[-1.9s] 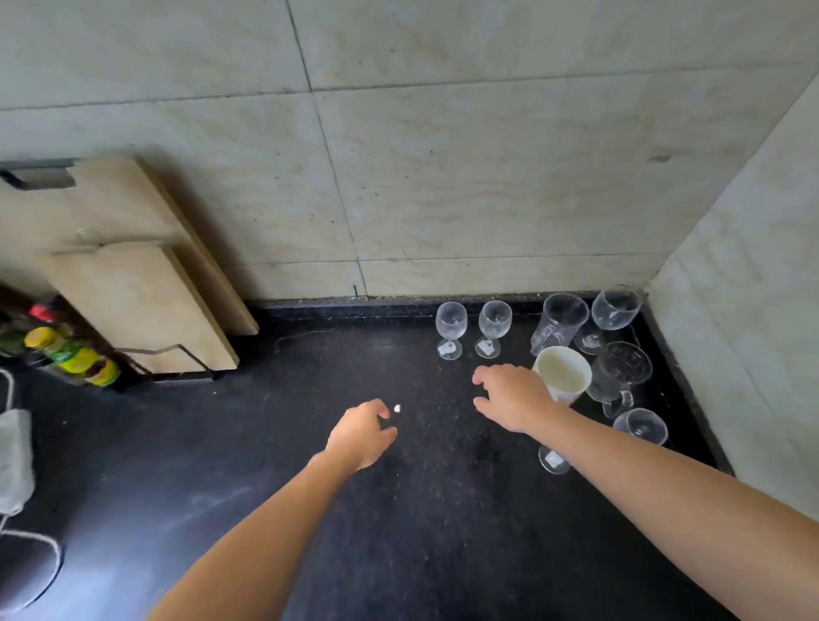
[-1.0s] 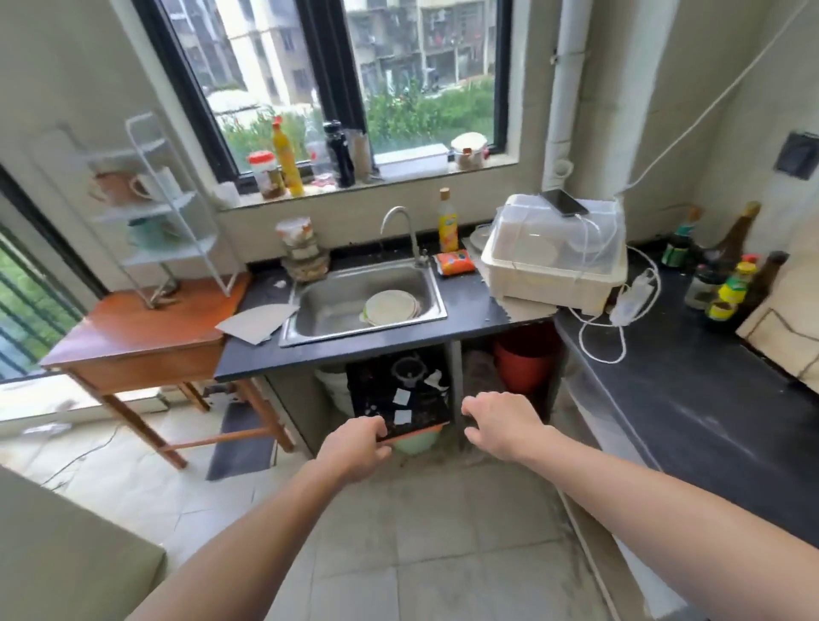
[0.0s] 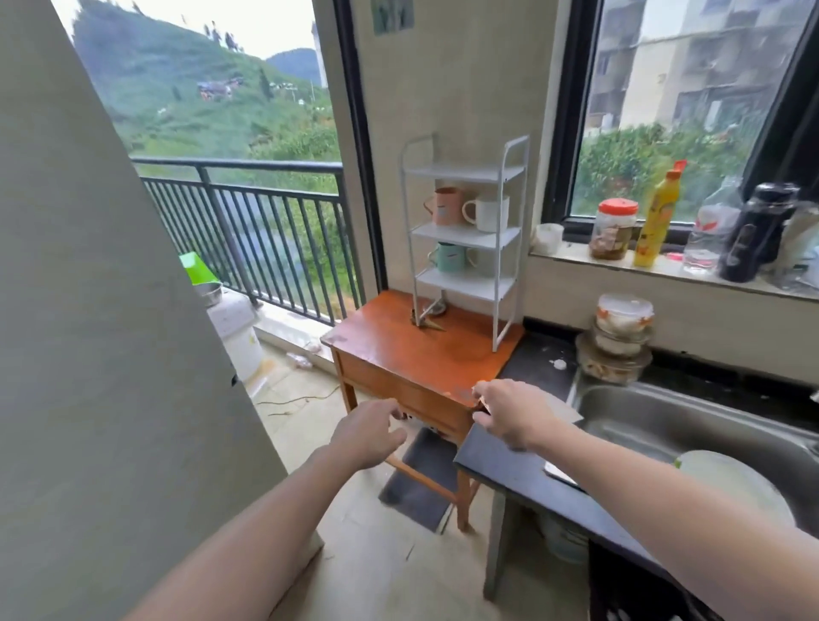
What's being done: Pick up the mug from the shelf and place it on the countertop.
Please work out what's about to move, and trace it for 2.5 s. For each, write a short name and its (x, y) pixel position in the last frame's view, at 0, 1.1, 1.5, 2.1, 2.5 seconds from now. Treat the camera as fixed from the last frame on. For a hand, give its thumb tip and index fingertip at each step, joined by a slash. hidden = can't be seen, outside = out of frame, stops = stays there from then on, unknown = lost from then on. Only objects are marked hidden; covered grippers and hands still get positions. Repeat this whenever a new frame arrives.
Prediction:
pink mug: (447, 206) (447, 206) (447, 206) (445, 209) (439, 226)
white mug with printed picture: (491, 213) (491, 213) (491, 213) (479, 212) (475, 233)
left hand: (405, 428)/(400, 415) (416, 223)/(420, 216) (433, 202)/(434, 198) (438, 205)/(436, 210) (428, 221)/(421, 222)
right hand: (474, 410)/(476, 399) (447, 223)/(460, 216) (456, 212)/(469, 213) (471, 210)/(463, 220) (474, 231)/(463, 238)

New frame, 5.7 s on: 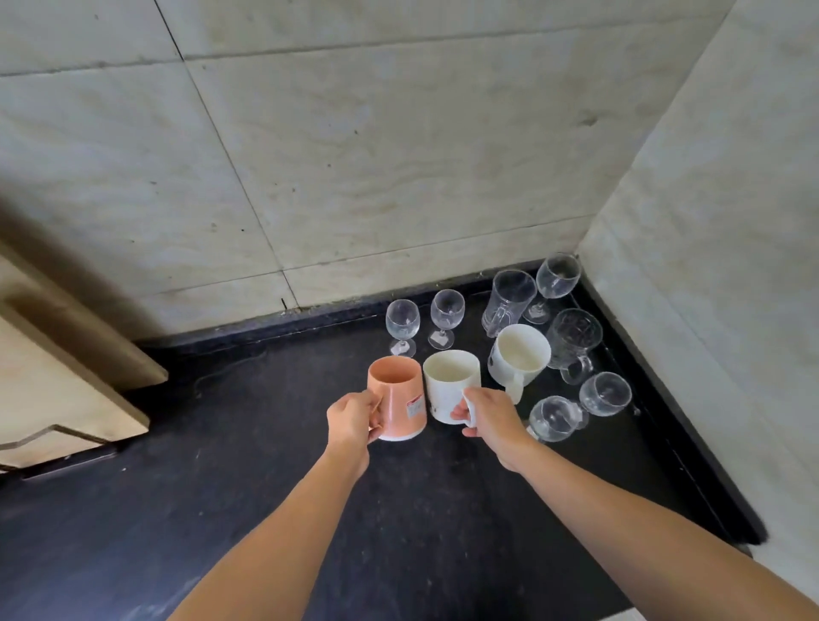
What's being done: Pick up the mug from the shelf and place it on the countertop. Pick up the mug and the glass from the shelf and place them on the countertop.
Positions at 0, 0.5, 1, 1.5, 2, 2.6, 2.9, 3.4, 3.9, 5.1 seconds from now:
pink mug: (397, 397) (392, 399) (390, 419) stops
left hand: (371, 405)/(373, 411) (374, 422)/(373, 425) (311, 606)/(307, 592) unknown
right hand: (469, 394)/(459, 412) (469, 417)/(466, 438) (436, 519)/(445, 502) outside unknown

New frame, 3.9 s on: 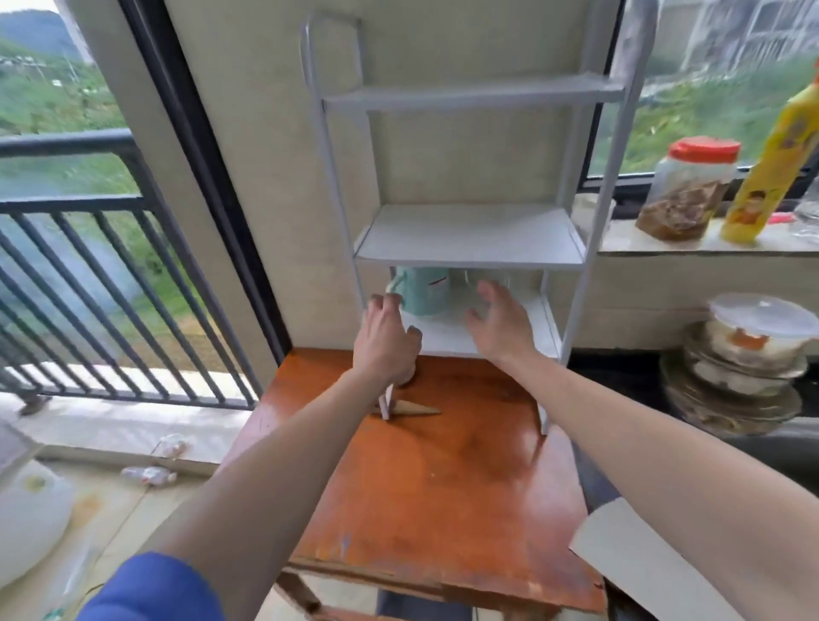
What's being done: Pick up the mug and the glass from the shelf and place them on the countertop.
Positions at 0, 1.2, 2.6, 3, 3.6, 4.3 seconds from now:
teal mug: (425, 289) (471, 454) hidden hidden hidden hidden
clear ribbed glass mug: (488, 286) (564, 432) hidden hidden hidden hidden
left hand: (413, 327)/(399, 297) (437, 431)/(428, 447) unknown
right hand: (466, 310)/(477, 285) (602, 441)/(597, 485) unknown

